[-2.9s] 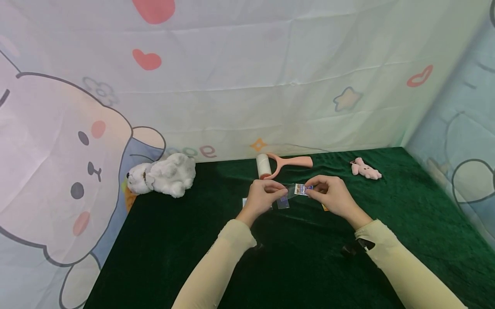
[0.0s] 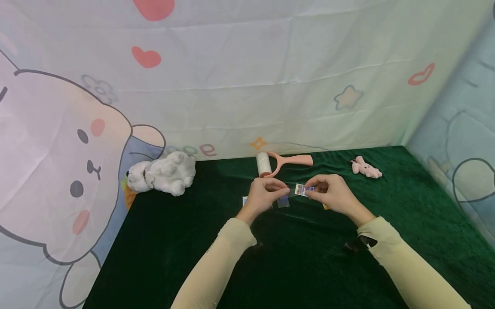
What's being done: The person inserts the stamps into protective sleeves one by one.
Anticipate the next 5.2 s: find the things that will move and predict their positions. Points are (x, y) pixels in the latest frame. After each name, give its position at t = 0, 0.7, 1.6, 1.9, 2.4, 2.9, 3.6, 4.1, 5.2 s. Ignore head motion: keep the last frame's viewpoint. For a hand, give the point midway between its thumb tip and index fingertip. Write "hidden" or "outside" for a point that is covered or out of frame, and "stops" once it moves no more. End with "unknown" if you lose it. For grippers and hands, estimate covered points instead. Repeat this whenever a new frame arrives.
left hand: (284, 186) (284, 186) (284, 186) (284, 187) (284, 187) (283, 188) (286, 189) (287, 189) (290, 195)

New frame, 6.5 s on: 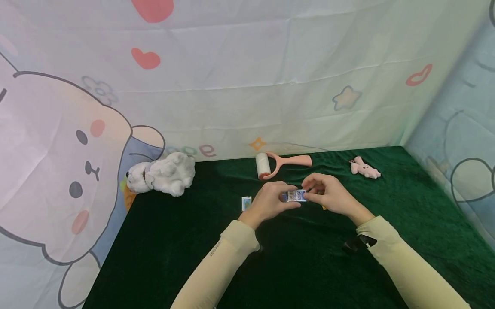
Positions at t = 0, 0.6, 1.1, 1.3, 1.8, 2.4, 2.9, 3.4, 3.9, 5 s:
clear plastic sleeve: (293, 197) (299, 198) (297, 192) (299, 193) (300, 197) (301, 198) stops
left hand: (294, 194) (293, 192) (291, 191) (292, 191) (293, 195) (293, 195) (292, 195) (294, 190) (291, 184) (303, 185)
right hand: (298, 188) (299, 188) (305, 187) (306, 187) (307, 188) (308, 188) (309, 188) (316, 191) (321, 197) (325, 196)

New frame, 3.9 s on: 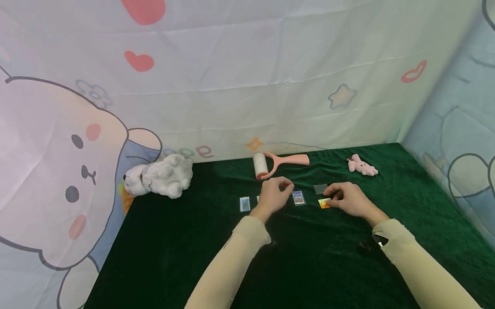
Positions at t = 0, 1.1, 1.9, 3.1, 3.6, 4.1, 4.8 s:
yellow and orange stamp: (326, 203) (329, 203) (332, 200) (335, 200) (332, 198) (327, 195) (320, 191)
clear plastic sleeve: (320, 189) (320, 189) (322, 189) (323, 188) (314, 186) (309, 191) (302, 190)
left hand: (288, 183) (300, 184) (313, 185) (316, 186) (306, 185) (303, 185) (297, 190)
right hand: (319, 196) (323, 195) (327, 195) (330, 195) (326, 194) (322, 192) (317, 187)

